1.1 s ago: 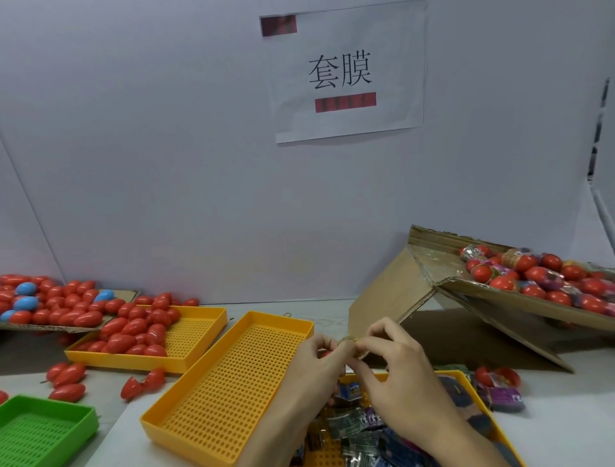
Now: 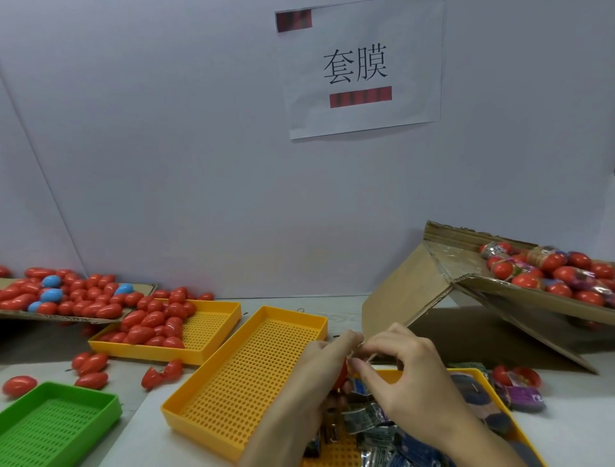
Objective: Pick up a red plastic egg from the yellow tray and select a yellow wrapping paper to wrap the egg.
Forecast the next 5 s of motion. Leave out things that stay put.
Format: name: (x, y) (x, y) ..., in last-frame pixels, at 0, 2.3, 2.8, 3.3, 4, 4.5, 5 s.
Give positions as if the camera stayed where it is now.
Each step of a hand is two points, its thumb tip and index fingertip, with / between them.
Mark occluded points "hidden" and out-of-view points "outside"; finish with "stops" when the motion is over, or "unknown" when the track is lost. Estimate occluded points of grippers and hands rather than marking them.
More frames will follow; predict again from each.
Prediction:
red plastic egg: (340, 376) hidden hidden (321, 355) (322, 358) (326, 356) (328, 357)
yellow wrapper sleeve: (354, 360) hidden hidden (338, 346) stops

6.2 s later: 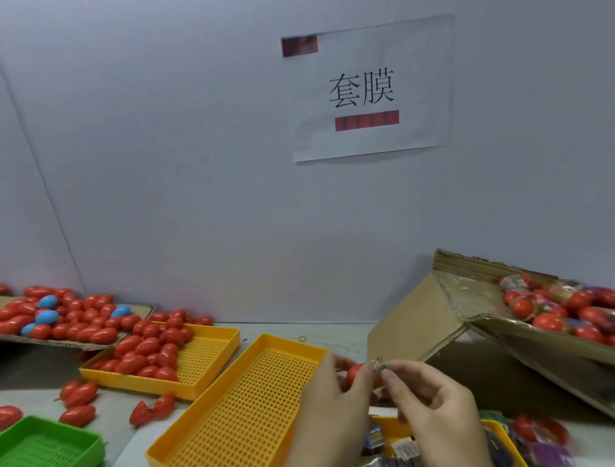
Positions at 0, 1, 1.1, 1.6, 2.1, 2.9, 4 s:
red plastic egg: (359, 376) (356, 384) (360, 386) (365, 392) (364, 390) (361, 391) (366, 383)
yellow wrapper sleeve: (377, 370) (371, 378) (374, 380) (379, 386) (378, 386) (373, 385) (369, 374)
left hand: (365, 355)/(361, 366) (383, 390)/(376, 379) (387, 396)/(374, 375) (391, 412)/(378, 384) (389, 403)/(383, 388) (383, 398)/(380, 375) (363, 370)/(369, 365)
right hand: (377, 383)/(377, 379) (382, 388)/(370, 375) (384, 387)/(372, 379) (385, 386)/(371, 372) (386, 385)/(374, 373) (380, 388)/(372, 382) (350, 421)/(359, 366)

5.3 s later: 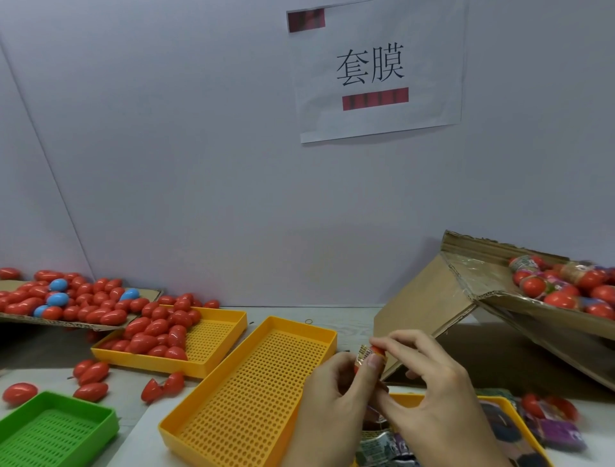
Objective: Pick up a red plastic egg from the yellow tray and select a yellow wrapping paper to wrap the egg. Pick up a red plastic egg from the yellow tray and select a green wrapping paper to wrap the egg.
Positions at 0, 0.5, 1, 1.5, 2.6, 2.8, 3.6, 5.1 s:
red plastic egg: (371, 360) (369, 365) (379, 362) (379, 363) (379, 359) (377, 358) (593, 262) hidden
yellow wrapper sleeve: (366, 357) (363, 364) (379, 368) (380, 362) (379, 356) (377, 355) (586, 261) hidden
left hand: (383, 358)/(386, 370) (375, 351)/(388, 374) (378, 348)/(407, 373) (374, 350)/(407, 379) (369, 352)/(393, 376) (375, 359)/(397, 360) (469, 251)/(459, 257) (323, 274)/(314, 292)
right hand: (365, 392)/(362, 342) (361, 392)/(357, 345) (365, 391)/(361, 336) (366, 393)/(365, 344) (367, 377)/(369, 333) (367, 372)/(364, 330) (400, 370)/(391, 369) (331, 446)/(339, 429)

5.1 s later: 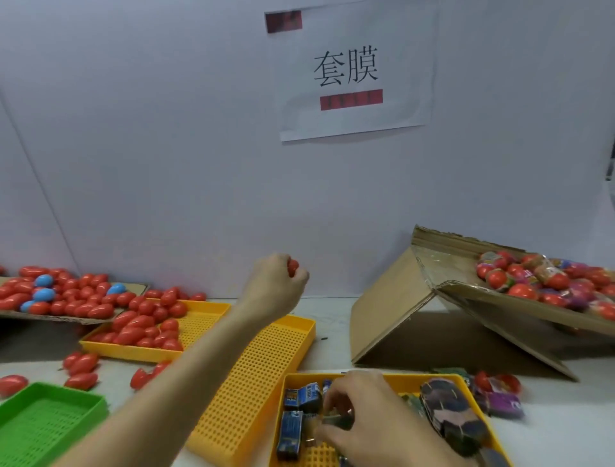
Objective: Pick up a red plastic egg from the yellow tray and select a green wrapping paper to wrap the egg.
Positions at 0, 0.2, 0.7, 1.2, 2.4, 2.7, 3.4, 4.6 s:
red plastic egg: (292, 268) (345, 303) (292, 325) (301, 331) (315, 356) (319, 365) (321, 377) (320, 349)
green wrapper sleeve: hidden hidden hidden (340, 383) (349, 356) (362, 356) (368, 344) (353, 342)
purple wrapper sleeve: hidden hidden hidden hidden (347, 381) (352, 371) (340, 387) (309, 430)
left hand: (300, 267)/(290, 284) (365, 295)/(364, 315) (308, 311)/(313, 328) (317, 319)/(322, 333) (357, 357)/(351, 362) (350, 377)/(347, 373) (353, 402)/(345, 380) (362, 352)/(354, 356)
right hand: (302, 420)/(311, 406) (320, 423)/(326, 416) (317, 418)/(318, 415) (334, 376)/(335, 387) (345, 357)/(344, 363) (355, 349)/(348, 351) (373, 330)/(371, 333) (362, 338)/(354, 338)

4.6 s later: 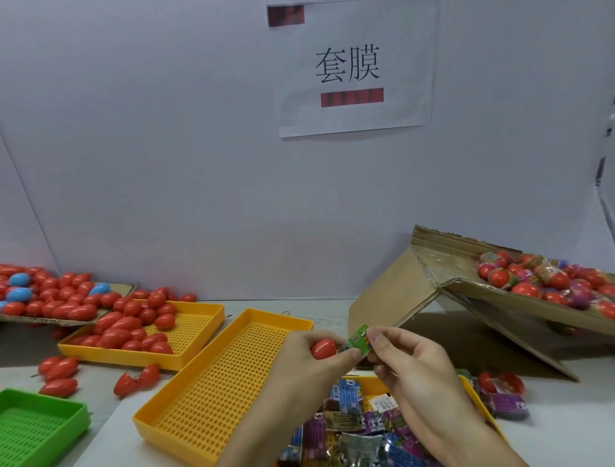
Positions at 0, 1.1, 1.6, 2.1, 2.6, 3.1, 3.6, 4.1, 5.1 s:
red plastic egg: (324, 350) (321, 358) (312, 348) (319, 354) (315, 343) (319, 347) (316, 350) (318, 358) (344, 348)
green wrapper sleeve: (358, 342) (364, 368) (371, 361) (366, 354) (347, 346) (353, 354) (351, 352) (350, 362) (370, 336)
left hand: (368, 352)/(360, 356) (370, 358)/(352, 382) (357, 344)/(355, 343) (369, 359)/(365, 340) (341, 333)/(349, 337) (347, 340)/(360, 347) (358, 341)/(352, 366) (348, 353)/(348, 369) (351, 347)/(350, 339)
right hand: (369, 337)/(359, 337) (360, 352)/(341, 333) (364, 348)/(358, 321) (366, 338)/(360, 314) (357, 347)/(345, 336) (354, 359)/(344, 358) (352, 351)/(343, 336) (356, 351)/(345, 350) (377, 329)/(373, 330)

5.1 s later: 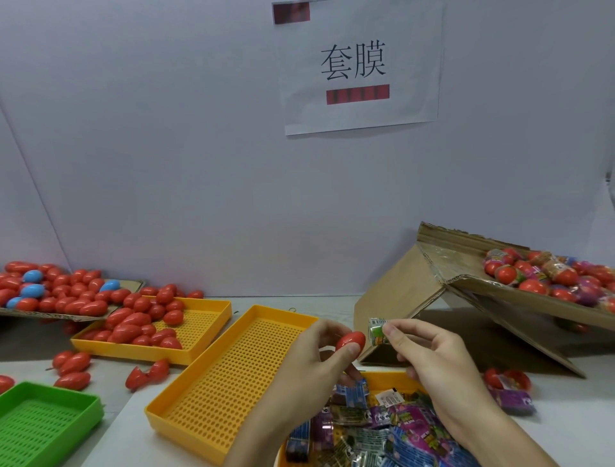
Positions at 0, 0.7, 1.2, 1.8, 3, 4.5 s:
red plastic egg: (351, 344) (351, 342) (350, 340) (355, 347) (353, 344) (327, 312)
green wrapper sleeve: (377, 331) (367, 335) (363, 333) (372, 343) (364, 342) (383, 336)
left hand: (357, 342)/(356, 334) (355, 337)/(360, 331) (370, 346)/(366, 326) (373, 358)/(371, 330) (371, 346)/(382, 324) (314, 305)/(341, 313)
right hand: (384, 325)/(380, 326) (373, 340)/(369, 331) (368, 340)/(367, 328) (374, 332)/(364, 329) (369, 336)/(359, 331) (385, 324)/(380, 324)

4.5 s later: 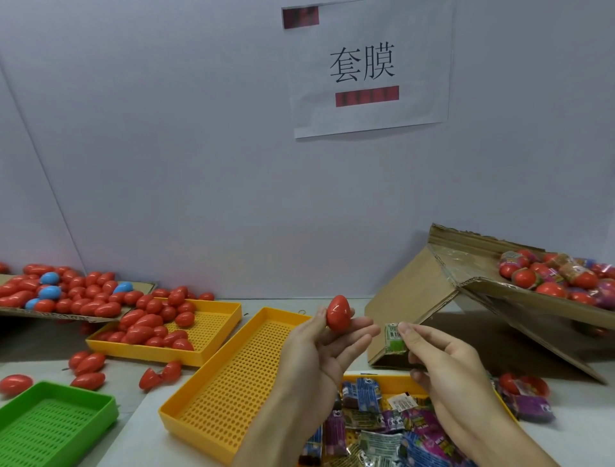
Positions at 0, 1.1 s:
red plastic egg: (338, 315) (368, 344)
left hand: (325, 308)/(353, 315) (374, 339)/(376, 331)

